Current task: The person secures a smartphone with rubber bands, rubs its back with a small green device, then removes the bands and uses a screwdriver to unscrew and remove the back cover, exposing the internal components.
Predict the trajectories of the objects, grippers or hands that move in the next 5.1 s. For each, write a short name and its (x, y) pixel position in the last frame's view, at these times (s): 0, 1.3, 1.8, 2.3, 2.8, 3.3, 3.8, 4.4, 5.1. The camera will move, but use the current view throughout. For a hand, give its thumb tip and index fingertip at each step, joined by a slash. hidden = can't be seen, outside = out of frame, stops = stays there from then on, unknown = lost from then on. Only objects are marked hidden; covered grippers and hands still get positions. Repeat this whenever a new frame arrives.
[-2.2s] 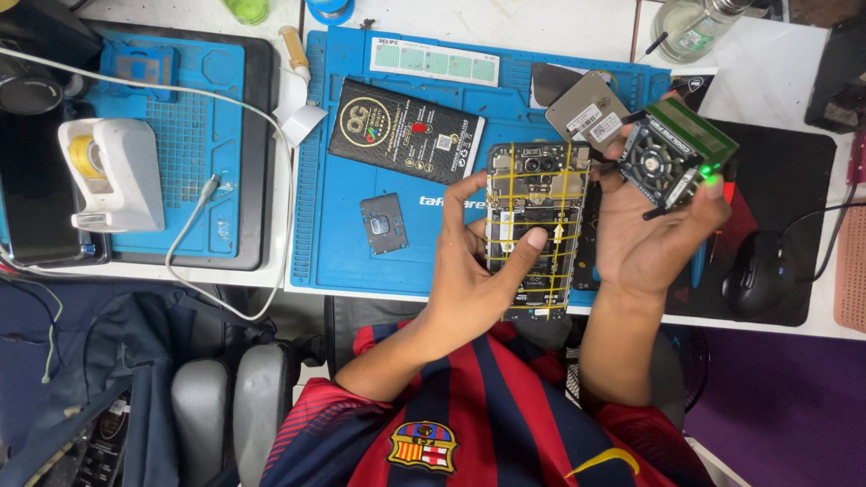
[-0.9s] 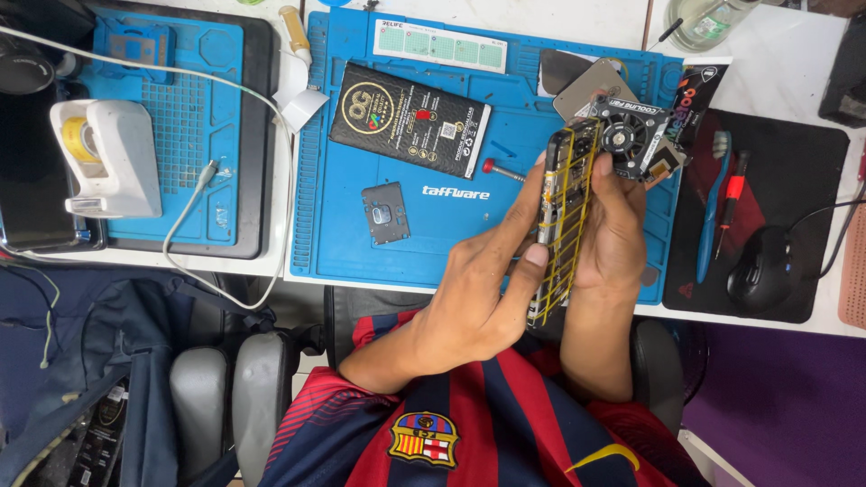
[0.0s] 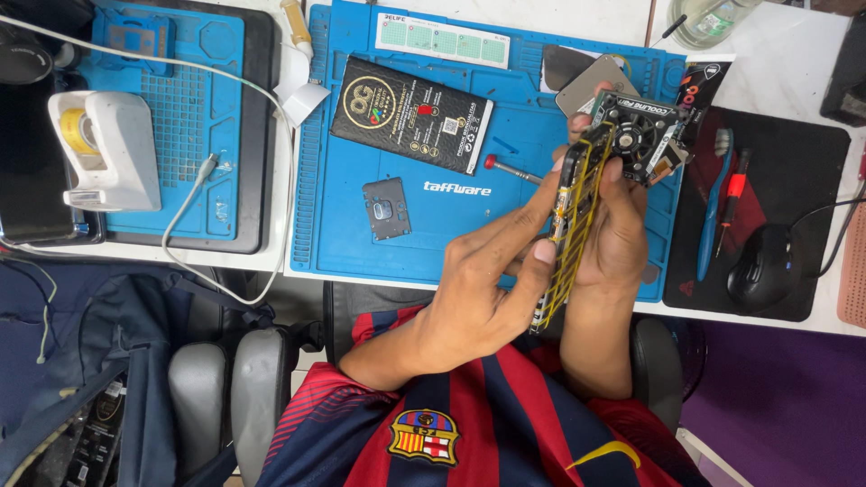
smartphone wrapped in yellow rubber bands: (571, 227) (559, 227) (563, 230) (562, 230) (561, 234) (561, 237) (555, 239) (550, 241) (548, 242)
small green cooling fan: (636, 134) (644, 141) (647, 142) (647, 143) (644, 148) (627, 147) (621, 148) (618, 150) (608, 152)
left hand: (543, 243)/(555, 170) (518, 246)/(532, 189) (521, 248)/(538, 191) (514, 249)/(533, 194) (525, 253)/(538, 168) (525, 264)/(546, 146) (527, 265)/(540, 150) (525, 269)/(535, 157) (523, 271)/(531, 160)
right hand: (615, 166)/(607, 99) (611, 168)/(613, 100) (614, 172)/(618, 102) (616, 173)/(619, 104) (603, 174)/(615, 104) (597, 174)/(600, 111) (592, 169)/(593, 113) (588, 176)/(592, 120) (581, 175)/(582, 117)

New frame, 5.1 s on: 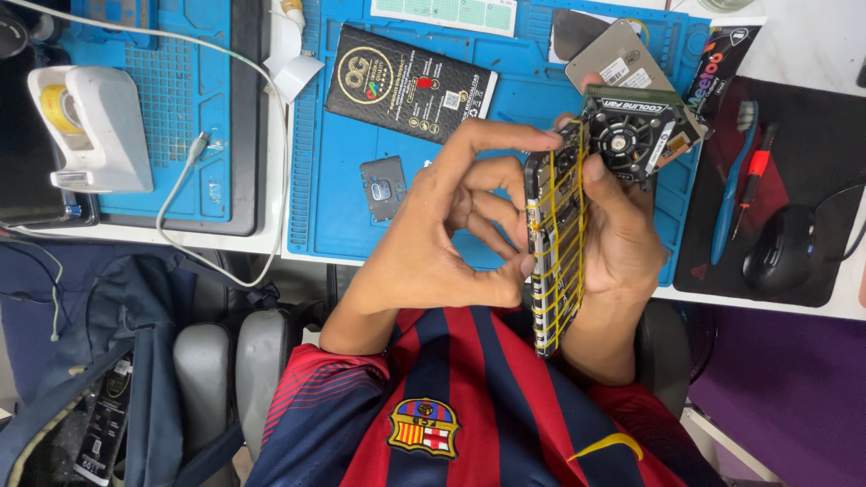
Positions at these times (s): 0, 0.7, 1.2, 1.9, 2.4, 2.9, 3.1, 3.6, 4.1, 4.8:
smartphone wrapped in yellow rubber bands: (556, 235) (556, 236) (560, 234) (564, 213) (565, 214) (564, 216) (568, 215) (568, 218) (573, 227) (590, 242)
small green cooling fan: (626, 134) (632, 134) (639, 135) (717, 170) (696, 167) (688, 175) (677, 170) (681, 169) (687, 170) (698, 189)
left hand: (529, 269)/(541, 148) (528, 268)/(540, 148) (523, 269)/(543, 144) (534, 196)/(525, 186) (537, 201)/(525, 182) (539, 205)/(525, 183) (542, 206)/(532, 181) (541, 210)/(532, 182) (544, 220)/(532, 195) (565, 256)/(546, 231)
right hand: (596, 160)/(599, 94) (598, 161)/(602, 93) (603, 166)/(608, 93) (634, 181)/(715, 112) (597, 190)/(704, 109) (576, 206)/(694, 114) (572, 196)/(685, 106) (567, 197)/(685, 103) (575, 208)/(691, 108) (586, 250)/(698, 119)

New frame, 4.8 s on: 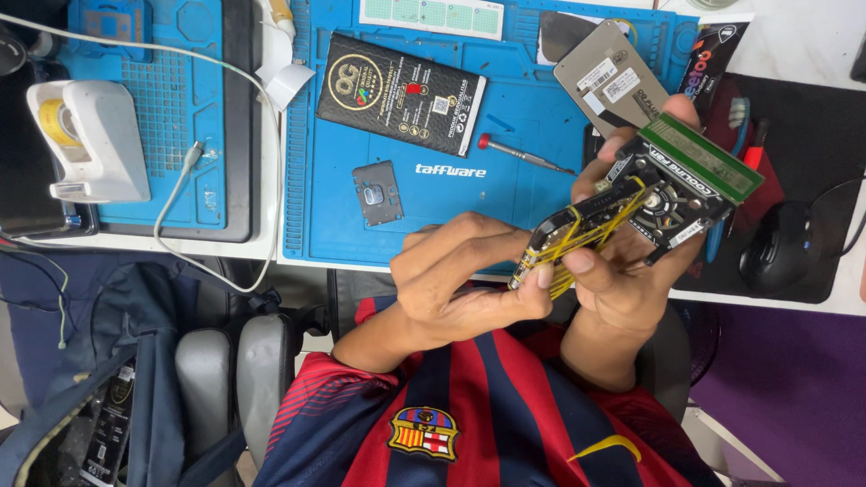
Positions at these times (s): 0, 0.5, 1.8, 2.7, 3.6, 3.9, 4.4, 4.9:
smartphone wrapped in yellow rubber bands: (575, 243) (575, 245) (576, 264) (540, 200) (541, 158) (553, 169) (545, 165) (535, 162)
small green cooling fan: (683, 188) (695, 205) (688, 254) (645, 156) (648, 104) (674, 115) (652, 178) (644, 176)
left hand: (550, 258)/(530, 233) (549, 265)/(528, 244) (540, 267)/(519, 235) (525, 178)/(509, 154) (494, 152)/(552, 153) (520, 167)/(572, 165) (557, 192)/(527, 134) (561, 202)/(513, 134)
right hand: (572, 251)/(683, 117) (570, 260)/(725, 161) (548, 265)/(742, 234) (547, 183)/(671, 96) (559, 136)/(681, 69) (651, 119)/(719, 84) (587, 176)/(678, 142) (575, 189)/(669, 147)

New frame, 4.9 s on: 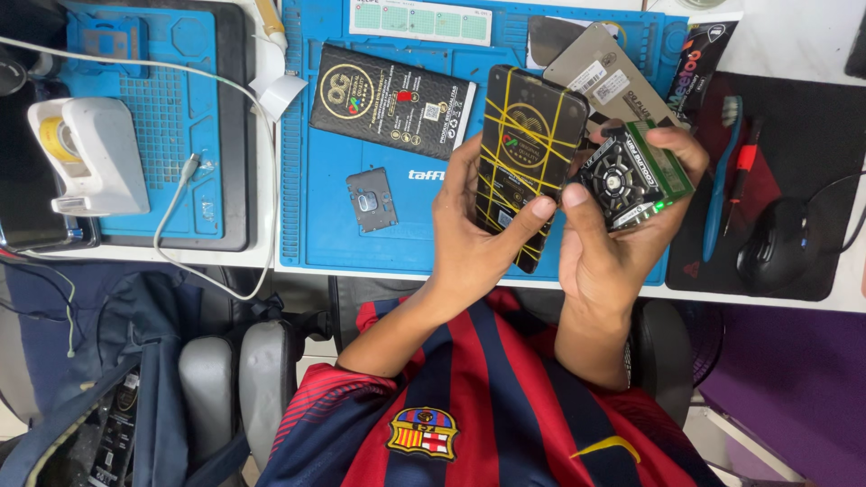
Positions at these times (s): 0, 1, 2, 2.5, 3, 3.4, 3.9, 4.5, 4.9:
right hand: (564, 190)/(655, 146) (566, 191)/(649, 147) (564, 196)/(642, 150) stops

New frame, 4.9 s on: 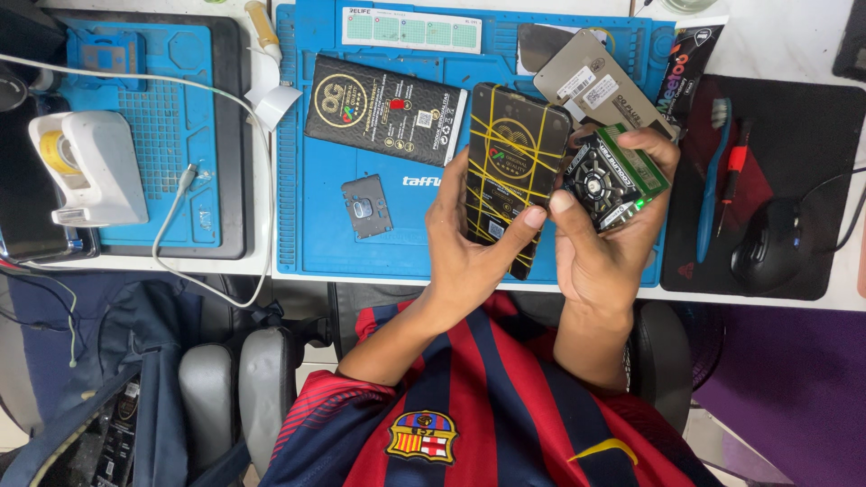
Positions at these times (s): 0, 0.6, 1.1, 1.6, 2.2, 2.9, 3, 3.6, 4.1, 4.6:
smartphone wrapped in yellow rubber bands: (513, 176) (518, 167) (500, 162) (496, 146) (481, 152) (490, 168) (495, 170) (500, 174) (502, 181) (506, 185)
small green cooling fan: (612, 181) (612, 157) (604, 144) (652, 109) (580, 171) (531, 252) (559, 230) (551, 243) (549, 231) (608, 220)
left hand: (540, 211)/(493, 142) (494, 177)/(501, 136) (456, 171)/(504, 155) (449, 144)/(521, 118) (439, 146)/(510, 133) (447, 163)/(510, 147) (452, 166)/(526, 152) (452, 171)/(504, 165) (458, 174)/(511, 167) (467, 176)/(536, 151)
right hand: (551, 198)/(624, 151) (552, 187)/(633, 127) (575, 179)/(629, 115) (601, 174)/(713, 63) (519, 216)/(612, 128) (495, 252)/(569, 219) (508, 246)/(604, 190) (501, 260)/(588, 206) (502, 258)/(590, 195) (536, 241)/(665, 186)

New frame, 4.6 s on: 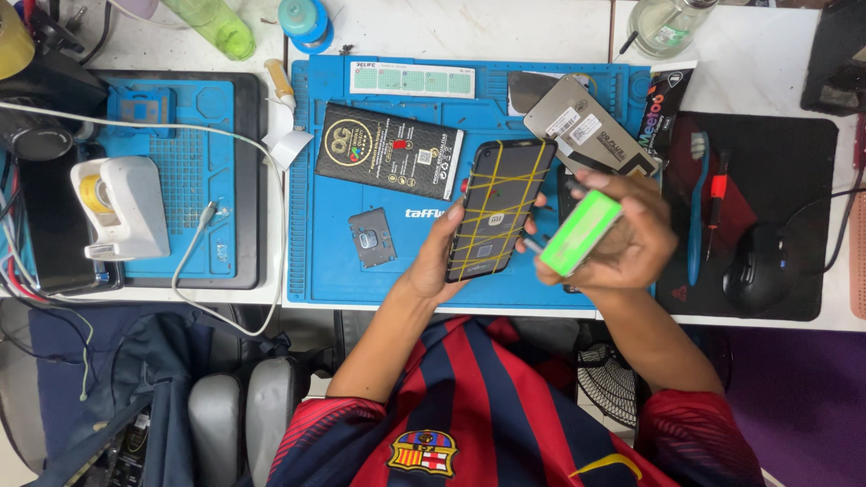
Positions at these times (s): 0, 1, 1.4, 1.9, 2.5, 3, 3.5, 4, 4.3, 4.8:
smartphone wrapped in yellow rubber bands: (497, 210) (501, 210) (496, 209) (494, 209) (493, 207) (498, 211) (505, 214) (512, 242) (494, 204) (494, 205)
small green cooling fan: (585, 235) (608, 220) (588, 222) (555, 236) (502, 269) (515, 262) (562, 224) (580, 203) (500, 260) (562, 208)
left hand: (460, 202)/(524, 180) (459, 198)/(525, 191) (455, 200)/(514, 191) (454, 198)/(516, 191) (451, 198)/(501, 192) (460, 199)/(506, 199) (471, 200)/(520, 203) (501, 222)/(535, 246) (465, 196)/(504, 200) (455, 186)/(514, 189)
right hand: (525, 258)/(628, 202) (548, 251)/(658, 188) (525, 241)/(630, 188) (512, 249)/(581, 192) (482, 292)/(522, 237) (483, 285)/(534, 228) (511, 254)/(596, 185) (527, 236)/(615, 168) (482, 287)/(510, 221) (513, 244)/(584, 169)

